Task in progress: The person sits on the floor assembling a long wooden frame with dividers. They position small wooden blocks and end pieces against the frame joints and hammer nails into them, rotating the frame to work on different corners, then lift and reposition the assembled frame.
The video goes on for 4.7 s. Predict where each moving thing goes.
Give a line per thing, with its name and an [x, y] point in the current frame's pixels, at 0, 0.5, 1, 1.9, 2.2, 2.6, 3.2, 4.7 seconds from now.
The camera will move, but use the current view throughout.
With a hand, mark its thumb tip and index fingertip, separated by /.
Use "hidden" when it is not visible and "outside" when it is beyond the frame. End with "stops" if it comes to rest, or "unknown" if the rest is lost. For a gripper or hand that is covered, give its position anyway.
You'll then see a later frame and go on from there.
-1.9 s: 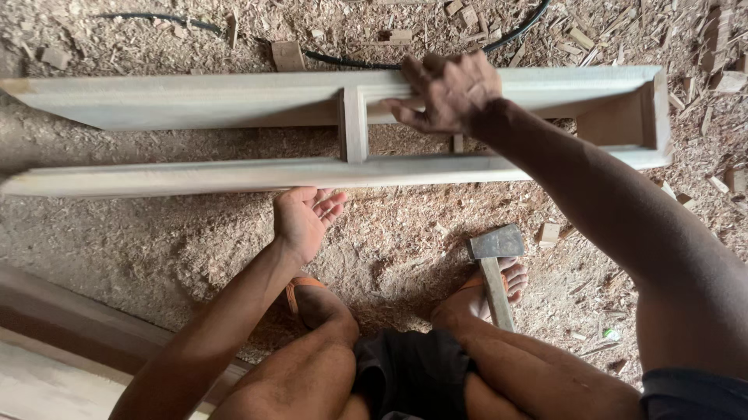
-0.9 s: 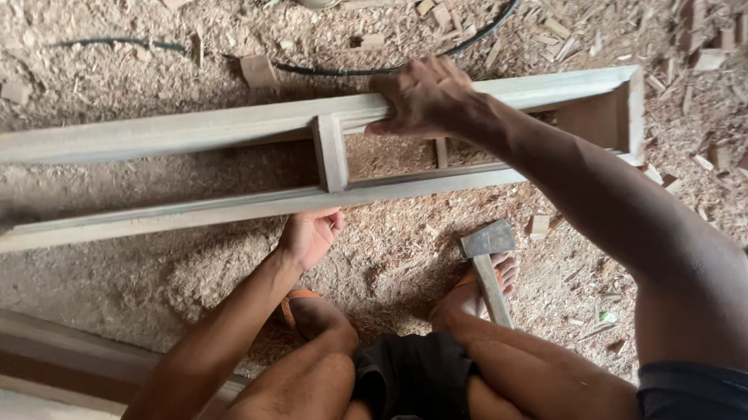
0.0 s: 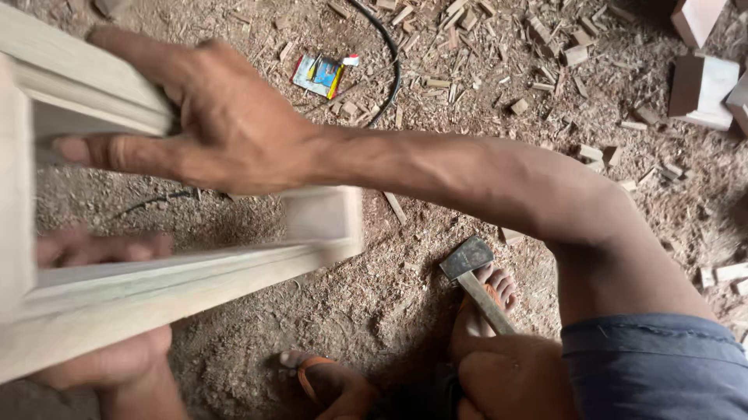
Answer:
long wooden frame with divider: [47, 292] [270, 183] [260, 251] [218, 315] [226, 293] [216, 300] [231, 274] [235, 274]
left hand: [116, 268]/[110, 283] [213, 267]/[167, 290] [259, 308]/[210, 295] [223, 350]/[194, 341] [287, 328]/[259, 314] [318, 295]/[314, 272] [323, 283]/[309, 262] [377, 232]/[383, 220]
right hand: [116, 148]/[80, 68] outside [555, 91]/[486, 108] [432, 123]/[424, 129] [446, 188]/[446, 188] [449, 209]/[444, 204] [442, 222]/[453, 235] [473, 271]/[475, 281]

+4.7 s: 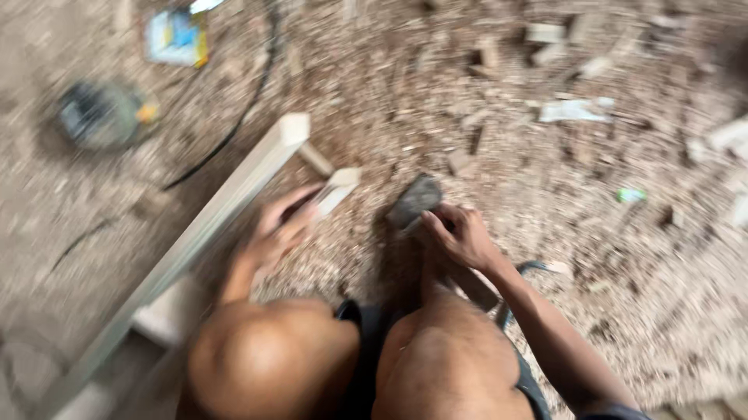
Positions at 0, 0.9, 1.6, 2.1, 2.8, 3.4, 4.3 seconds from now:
long wooden frame with divider: [169, 309] [225, 182] [219, 192] [171, 270] [186, 305] [195, 300] [213, 286]
mitered wooden end piece: outside outside outside [497, 87] [329, 135] [334, 130] [351, 138]
left hand: [311, 210]/[318, 189] [297, 241]/[294, 195] [303, 251]/[296, 199] [320, 240]/[313, 191] [329, 214]/[314, 188] [336, 211]/[324, 186] [117, 131]/[97, 124]
right hand: [428, 216]/[436, 222] outside outside [504, 124]/[517, 100] [326, 163]/[335, 137] [327, 159]/[337, 118] [452, 223]/[453, 206]

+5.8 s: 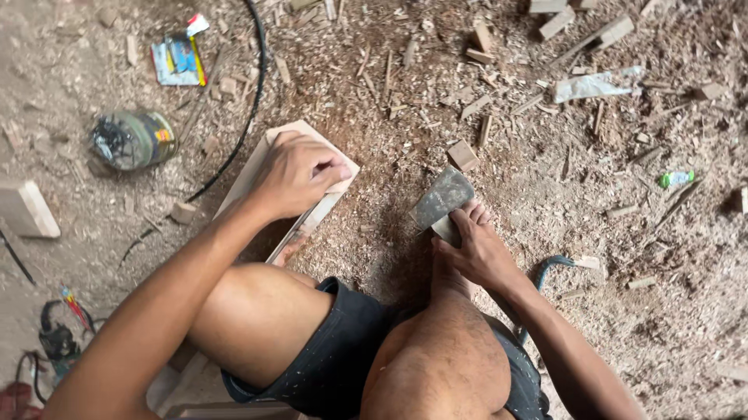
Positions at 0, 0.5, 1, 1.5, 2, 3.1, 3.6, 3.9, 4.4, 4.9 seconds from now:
long wooden frame with divider: [240, 198] [243, 190] [238, 200] [235, 214] [299, 236] [306, 243] [238, 231] [228, 243] [213, 266] [214, 261]
hatchet with wooden handle: [445, 216] [430, 162] [382, 149] [411, 116] [392, 165] [367, 171] [367, 168] [367, 166] [400, 148] [437, 111]
mitered wooden end piece: [321, 145] [328, 148] [322, 145] [328, 150] [336, 168] [341, 159] stops
left hand: [348, 170]/[338, 171] [343, 174]/[338, 173] [345, 181]/[335, 185] [348, 181]/[341, 182] [305, 167]/[330, 155] [323, 174]/[328, 175] [319, 185]/[321, 185] [328, 182]/[331, 173] stops
right hand: [434, 245]/[449, 210] [413, 198]/[430, 186] [382, 186]/[390, 165] [397, 155]/[411, 143] [371, 201]/[386, 168] [346, 197]/[364, 178] [347, 196]/[362, 171] [347, 197]/[360, 170] [374, 182]/[388, 160] [419, 156]/[431, 145]

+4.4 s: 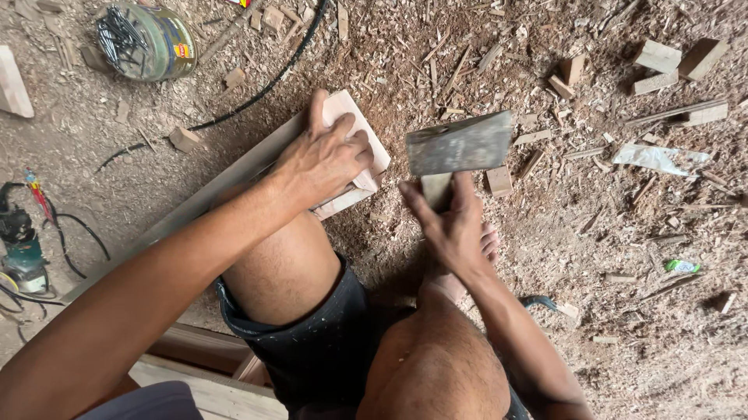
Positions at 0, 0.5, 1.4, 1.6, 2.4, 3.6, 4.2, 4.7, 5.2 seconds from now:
long wooden frame with divider: [205, 204] [205, 200] [210, 197] [204, 202] [202, 202] [318, 206] [322, 207] [319, 206] [316, 197]
hatchet with wooden handle: [450, 167] [501, 138] [422, 179] [441, 168] [413, 182] [432, 195] stops
mitered wooden end piece: [360, 131] [362, 130] [361, 132] [363, 138] [357, 139] [351, 149] stops
left hand: [352, 163]/[354, 158] [347, 159]/[357, 157] [351, 162]/[355, 160] [354, 156]/[353, 161] [350, 164]/[350, 166] [349, 193]/[355, 158] [341, 187]/[357, 168] [343, 191]/[350, 160] [338, 177]/[347, 142]
right hand: [407, 189]/[428, 168] [460, 173]/[476, 166] [432, 211]/[433, 198] [438, 200]/[437, 214] [416, 221]/[421, 187] [420, 227]/[436, 209] [419, 228]/[439, 202] [416, 229]/[433, 204] [416, 225]/[433, 212]

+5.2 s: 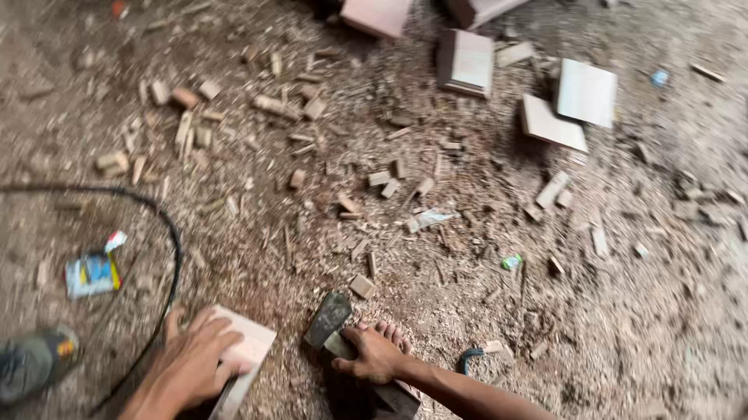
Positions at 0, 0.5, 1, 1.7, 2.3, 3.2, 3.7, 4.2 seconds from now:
long wooden frame with divider: [231, 399] outside outside outside outside outside outside outside
hatchet with wooden handle: [333, 333] [345, 336] [349, 329] [364, 312] [372, 329] [330, 306] [334, 312] [324, 319]
left hand: [243, 367]/[241, 335] [270, 371]/[221, 309] [272, 360]/[177, 332] [262, 403]/[200, 342] [248, 393]/[200, 364] [250, 397]/[240, 395] [253, 396]/[242, 394] [259, 393]/[253, 387]
right hand: [338, 366]/[350, 348] [348, 370]/[356, 348] [354, 362]/[364, 349] [357, 340]/[373, 331] [365, 363]/[380, 356] [335, 330]/[340, 333] [335, 334]/[338, 316] [339, 343]/[339, 328]

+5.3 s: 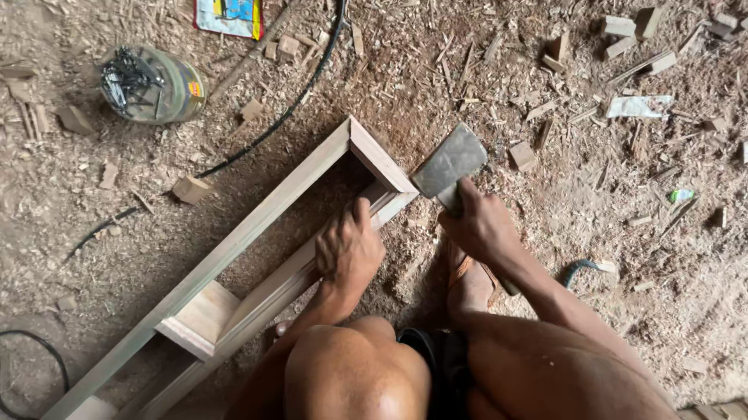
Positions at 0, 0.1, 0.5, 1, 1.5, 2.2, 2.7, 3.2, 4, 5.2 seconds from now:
long wooden frame with divider: [199, 321] [203, 318] [219, 315] [219, 315] [219, 315] [219, 315] [219, 315] [219, 315] [264, 294] [228, 300]
hatchet with wooden handle: [450, 178] [448, 176] [448, 187] [450, 187] [443, 190] [441, 187] [438, 187] [428, 193] [433, 202] [472, 143]
small metal nail: hidden hidden hidden [177, 88] [163, 89] [161, 88] [225, 111] [324, 111] [350, 102] [351, 119]
left hand: [366, 222]/[358, 203] [371, 217]/[364, 208] [315, 190]/[316, 183] [184, 105]/[174, 107] [173, 104]/[155, 102] [163, 104]/[147, 101] [238, 117]/[240, 115] [319, 98]/[316, 96] [358, 104]/[360, 111] [359, 121]/[347, 123]
right hand: [452, 210]/[461, 202] [444, 213]/[456, 207] [436, 219]/[449, 212] [435, 217]/[448, 212] [429, 218]/[443, 212] [429, 216]/[442, 211] [428, 214]/[441, 207] [420, 221]/[432, 215] [424, 227]/[434, 214] [453, 170]/[460, 160]

